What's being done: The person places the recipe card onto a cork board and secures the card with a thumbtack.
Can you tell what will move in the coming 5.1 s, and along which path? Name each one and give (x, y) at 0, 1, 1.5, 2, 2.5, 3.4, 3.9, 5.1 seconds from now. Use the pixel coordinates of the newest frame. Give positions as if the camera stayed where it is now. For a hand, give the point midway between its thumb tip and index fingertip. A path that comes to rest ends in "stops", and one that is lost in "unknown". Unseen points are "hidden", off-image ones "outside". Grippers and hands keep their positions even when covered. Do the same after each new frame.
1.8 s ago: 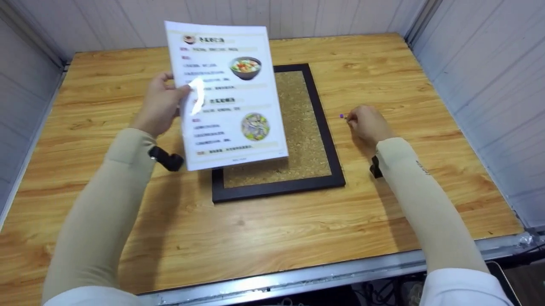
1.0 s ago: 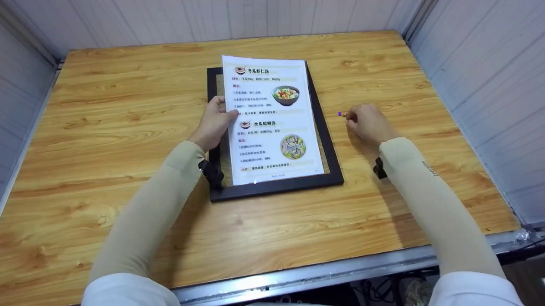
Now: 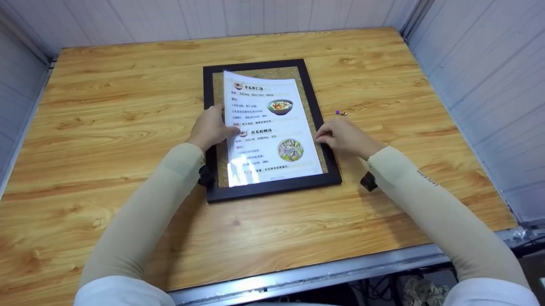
black thumbtack: (316, 139) (311, 162) (311, 163) (311, 163) (311, 164) (310, 164) (311, 164) hidden
left hand: (232, 116) (245, 133) unknown
right hand: (314, 139) (309, 160) stops

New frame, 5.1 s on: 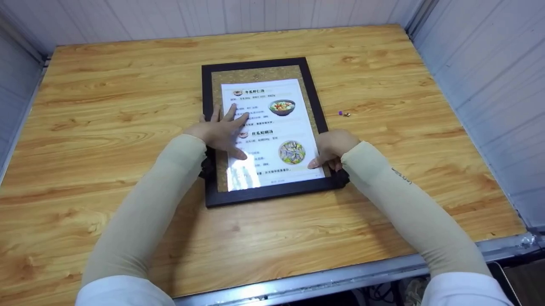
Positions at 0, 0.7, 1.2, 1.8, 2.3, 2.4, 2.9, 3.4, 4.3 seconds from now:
white thumbtack: (347, 114) (347, 114) hidden hidden hidden hidden hidden (347, 104) (307, 85)
right hand: (314, 163) (318, 164) (344, 114) (344, 112) (344, 114) (344, 114) (348, 113) (346, 101) (305, 84)

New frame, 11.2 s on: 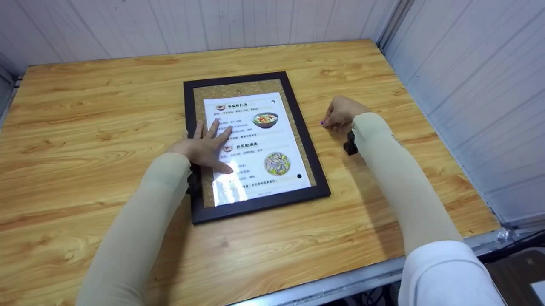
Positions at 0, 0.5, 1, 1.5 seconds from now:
right hand: (323, 125) (323, 125) (321, 122) (312, 121)

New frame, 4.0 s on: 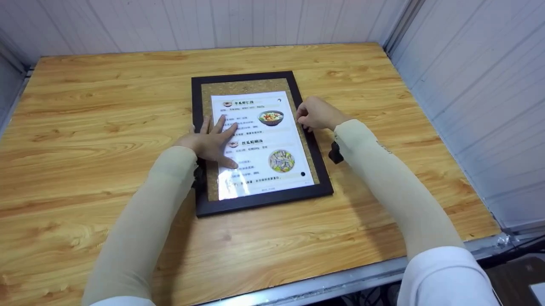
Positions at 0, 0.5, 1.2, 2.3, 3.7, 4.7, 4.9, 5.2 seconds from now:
pale metallic thumbtack: (297, 120) (262, 136) (238, 165) (227, 183) (226, 185) hidden hidden hidden
right hand: (295, 121) (261, 135) (236, 164) (223, 181) (222, 184) (226, 183) stops

